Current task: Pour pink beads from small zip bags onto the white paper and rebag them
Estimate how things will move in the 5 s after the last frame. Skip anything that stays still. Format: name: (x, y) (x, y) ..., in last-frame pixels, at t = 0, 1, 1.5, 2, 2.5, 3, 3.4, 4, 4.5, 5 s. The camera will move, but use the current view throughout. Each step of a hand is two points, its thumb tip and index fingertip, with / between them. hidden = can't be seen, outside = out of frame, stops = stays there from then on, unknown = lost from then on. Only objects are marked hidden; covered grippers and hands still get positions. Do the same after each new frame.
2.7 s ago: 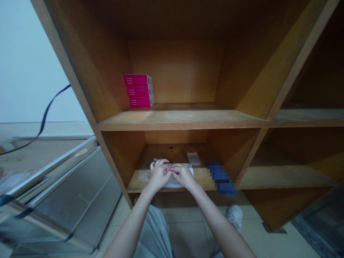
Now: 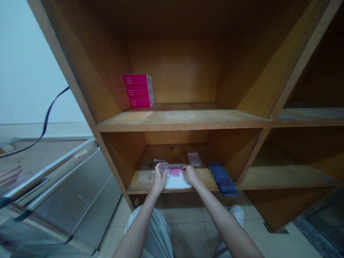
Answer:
right hand: (183, 171)/(180, 170) (169, 162)/(167, 163) (178, 160)/(175, 159) (185, 168)/(179, 168) (183, 165)/(179, 164) (169, 161)/(167, 164) (183, 165)/(177, 164) (183, 169)/(180, 169) (174, 161)/(173, 161) (178, 163)/(174, 163)

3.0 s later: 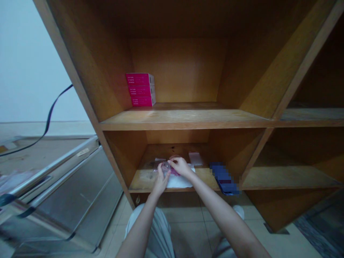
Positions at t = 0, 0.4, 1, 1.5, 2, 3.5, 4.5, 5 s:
right hand: (170, 160)/(169, 163) (184, 164)/(178, 163) (185, 168)/(181, 168) (175, 160)/(174, 160) (179, 163)/(175, 162) (175, 160)/(174, 160) (185, 170)/(182, 171) (183, 168)/(181, 169)

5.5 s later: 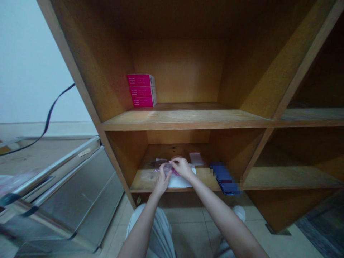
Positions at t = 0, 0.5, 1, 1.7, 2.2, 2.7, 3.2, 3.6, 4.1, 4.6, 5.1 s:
small clear zip bag: (167, 170) (167, 170) (167, 170) (167, 170) (167, 170) (167, 170) (167, 169) (167, 170) (169, 170) (172, 171) (173, 177)
left hand: (170, 172)/(166, 164) (170, 172)/(166, 165) (170, 172)/(166, 164) (170, 172)/(166, 165) (170, 172)/(166, 164) (170, 172)/(166, 164) (170, 172)/(166, 164) (170, 172)/(166, 164) (173, 172)/(168, 164) (175, 171)/(170, 165) (170, 170)/(171, 170)
right hand: (171, 162)/(169, 164) (183, 168)/(181, 169) (183, 169)/(182, 170) (179, 165)/(177, 166) unknown

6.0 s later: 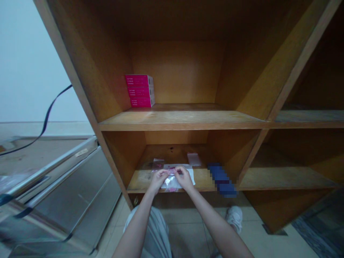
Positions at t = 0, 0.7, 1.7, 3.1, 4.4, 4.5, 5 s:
small clear zip bag: (171, 181) (170, 182) (171, 180) (173, 175) (174, 170) (170, 166) (158, 165)
left hand: (169, 173)/(170, 173) (171, 174)/(171, 175) (168, 171)/(169, 175) (170, 173)/(170, 173) (171, 168)/(172, 167) (167, 164)/(167, 163) (157, 160)/(157, 161)
right hand: (176, 172)/(175, 173) (173, 174)/(172, 175) (176, 172)/(175, 173) (180, 167)/(177, 168) (183, 165)/(181, 161) (183, 165)/(181, 161) (182, 165)/(179, 166)

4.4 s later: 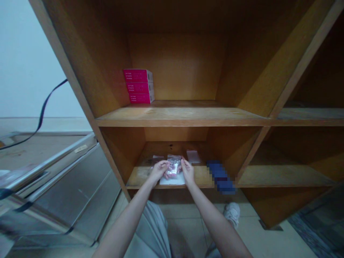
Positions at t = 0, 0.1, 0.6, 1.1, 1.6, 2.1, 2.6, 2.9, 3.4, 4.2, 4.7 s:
small clear zip bag: (173, 167) (169, 163) (157, 161) (157, 160) (158, 162) (155, 160) stops
small clear zip bag: (193, 156) (193, 156) (193, 156) (193, 156) (193, 156) (193, 156) (191, 155) (192, 155) (191, 156) (191, 155) (181, 153)
left hand: (170, 165)/(170, 164) (166, 161)/(166, 159) (156, 157)/(157, 157) (156, 157)/(157, 158) (156, 160)/(155, 159) (153, 159)/(149, 157) (159, 168)/(157, 164) (161, 170)/(158, 165) (160, 170)/(158, 166) (160, 170)/(158, 166) (161, 164)/(160, 161)
right hand: (182, 162)/(180, 158) (182, 162)/(180, 158) (181, 162)/(178, 163) (181, 162)/(178, 163) (180, 163)/(178, 164) (178, 164)/(176, 165) (189, 159)/(193, 151) (190, 159)/(194, 153) (196, 159)/(195, 155) (196, 155)/(195, 154) (189, 160)/(187, 157)

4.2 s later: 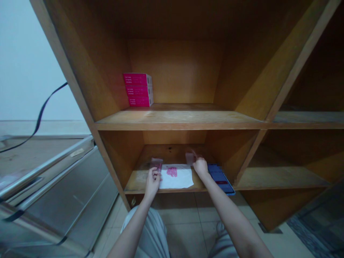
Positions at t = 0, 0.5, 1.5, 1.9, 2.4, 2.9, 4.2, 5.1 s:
small clear zip bag: (190, 158) (181, 157) (170, 170) (171, 174) (170, 175) (170, 172) (168, 169) (165, 167)
left hand: (160, 174)/(157, 170) (160, 168)/(160, 165) (170, 168)/(171, 172) (172, 169)/(171, 173) (170, 171)/(170, 173) (167, 167)/(167, 170) (168, 167)/(170, 168) (169, 172)/(166, 161)
right hand: (196, 158)/(194, 156) (189, 163)/(187, 160) (175, 170)/(173, 171) (173, 173)/(171, 174) (172, 173)/(170, 173) (172, 170)/(170, 171) (168, 170)/(165, 169) (177, 162)/(174, 163)

